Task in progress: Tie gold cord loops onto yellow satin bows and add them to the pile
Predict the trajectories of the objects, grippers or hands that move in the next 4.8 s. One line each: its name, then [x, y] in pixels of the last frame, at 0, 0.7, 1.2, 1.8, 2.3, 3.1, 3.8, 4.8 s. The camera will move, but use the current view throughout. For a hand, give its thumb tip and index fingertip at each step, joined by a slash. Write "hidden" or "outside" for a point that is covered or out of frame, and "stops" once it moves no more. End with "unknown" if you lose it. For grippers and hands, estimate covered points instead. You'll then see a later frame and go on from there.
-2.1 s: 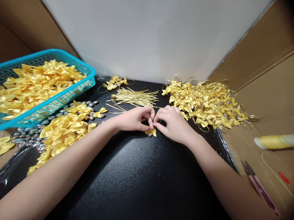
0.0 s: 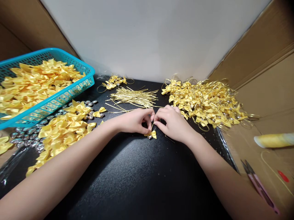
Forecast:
yellow satin bow with silver charm: [152, 134] [153, 135] [155, 135] [160, 134] [161, 135] [160, 136] [159, 135] [156, 133]
thin gold cord: [153, 125] [154, 125] [155, 125] [159, 125] [160, 126] [162, 125] [164, 116] [163, 116]
left hand: [150, 133]/[151, 124] [149, 133]/[150, 125] [152, 134]/[154, 125] [157, 134]/[162, 115] [158, 135]/[162, 114] [160, 130]/[161, 115] [160, 129]/[160, 120] [156, 126]/[160, 127]
right hand: [155, 122]/[156, 125] [156, 121]/[157, 125] [158, 121]/[156, 124] [160, 119]/[160, 123] [161, 118]/[160, 122] [159, 120]/[159, 123] [163, 134]/[162, 133] [157, 130]/[161, 133]

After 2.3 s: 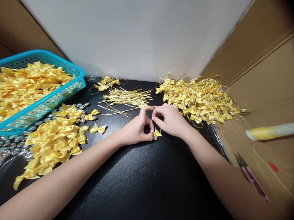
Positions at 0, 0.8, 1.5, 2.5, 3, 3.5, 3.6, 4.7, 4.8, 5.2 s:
yellow satin bow with silver charm: [156, 134] [155, 135] [154, 135] [151, 133] stops
thin gold cord: [154, 125] [157, 125] [158, 115] stops
left hand: [153, 135]/[156, 114] [154, 130]/[155, 115] [155, 129]/[155, 119] [150, 126]/[154, 127] [150, 125]/[153, 125] [149, 121]/[152, 124] [149, 121]/[152, 123] [149, 118]/[152, 122] [148, 118]/[152, 121] [149, 120]/[152, 123]
right hand: [155, 118]/[155, 122] [154, 120]/[154, 123] [158, 134]/[157, 133] [152, 129]/[157, 133] [151, 129]/[157, 133] [152, 129]/[152, 133] [152, 129]/[151, 133] [153, 130]/[151, 133] [153, 129]/[152, 133] [154, 126]/[151, 131]

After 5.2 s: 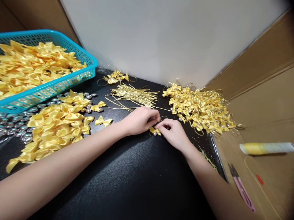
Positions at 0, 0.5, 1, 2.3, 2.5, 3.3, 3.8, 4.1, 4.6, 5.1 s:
yellow satin bow with silver charm: [155, 131] [154, 131] [153, 133] [156, 138] [156, 137] stops
pink thread snips: [241, 186] [241, 186] [241, 186] [241, 186] [241, 186] [251, 175] [167, 137] [165, 136] [163, 136] [214, 142]
left hand: [155, 121]/[157, 123] [155, 121]/[157, 123] [155, 120]/[158, 122] [155, 131]/[153, 135] [155, 132]/[152, 135] [155, 132]/[152, 134] [154, 130]/[152, 133] [153, 129]/[151, 132] [153, 130]/[151, 133] [144, 112]/[140, 109]
right hand: [158, 127]/[155, 131] [157, 129]/[154, 131] [156, 130]/[155, 133] [209, 154]/[207, 150] [236, 177]/[242, 177] [248, 173]/[238, 175] [165, 137]/[169, 140] [163, 135]/[167, 139] [162, 135]/[166, 139] [210, 143]/[208, 143]

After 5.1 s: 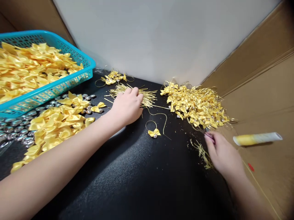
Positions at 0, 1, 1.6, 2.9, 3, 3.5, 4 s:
yellow satin bow with silver charm: [154, 133] [159, 137] [162, 142] [160, 144] [160, 144] [163, 138] [162, 137]
pink thread snips: [210, 136] [229, 155] stops
left hand: [143, 111]/[140, 108] [158, 137]/[154, 142] [159, 145]/[157, 150] [156, 145]/[154, 151] [157, 144]/[155, 150] [163, 144]/[162, 142] [161, 142]/[161, 143]
right hand: [206, 137]/[205, 137] [169, 136]/[168, 143] [172, 143]/[169, 147] [167, 144]/[166, 148] [167, 143]/[166, 148] [169, 141]/[167, 145] [168, 143]/[167, 144]

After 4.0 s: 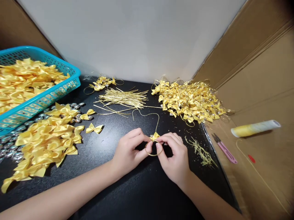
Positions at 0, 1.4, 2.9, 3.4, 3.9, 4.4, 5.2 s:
yellow satin bow with silver charm: [154, 137] [155, 142] [156, 140] [154, 140] [154, 142] [156, 142] [155, 147]
left hand: [152, 143]/[152, 144] [152, 147]/[153, 150] [154, 148]/[154, 149] [151, 147]/[154, 148] [151, 148]/[154, 152] [153, 150]/[155, 152] [154, 147]/[149, 153]
right hand: [159, 144]/[157, 145] [160, 143]/[159, 146] [163, 142]/[163, 149] [161, 142]/[159, 145] [158, 143]/[159, 149] [161, 143]/[163, 151] [161, 141]/[163, 151]

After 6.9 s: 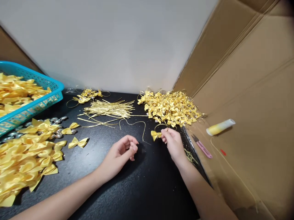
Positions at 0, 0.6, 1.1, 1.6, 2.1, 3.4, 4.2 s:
thin gold cord: [139, 122] [139, 122] [139, 122] [139, 122] [139, 122] [129, 121] [123, 132]
left hand: [138, 147]/[137, 147] [138, 154]/[137, 159] [135, 151]/[135, 155] [135, 150]/[135, 154] [136, 149]/[136, 153] [141, 178]/[133, 184] [123, 129]/[127, 125]

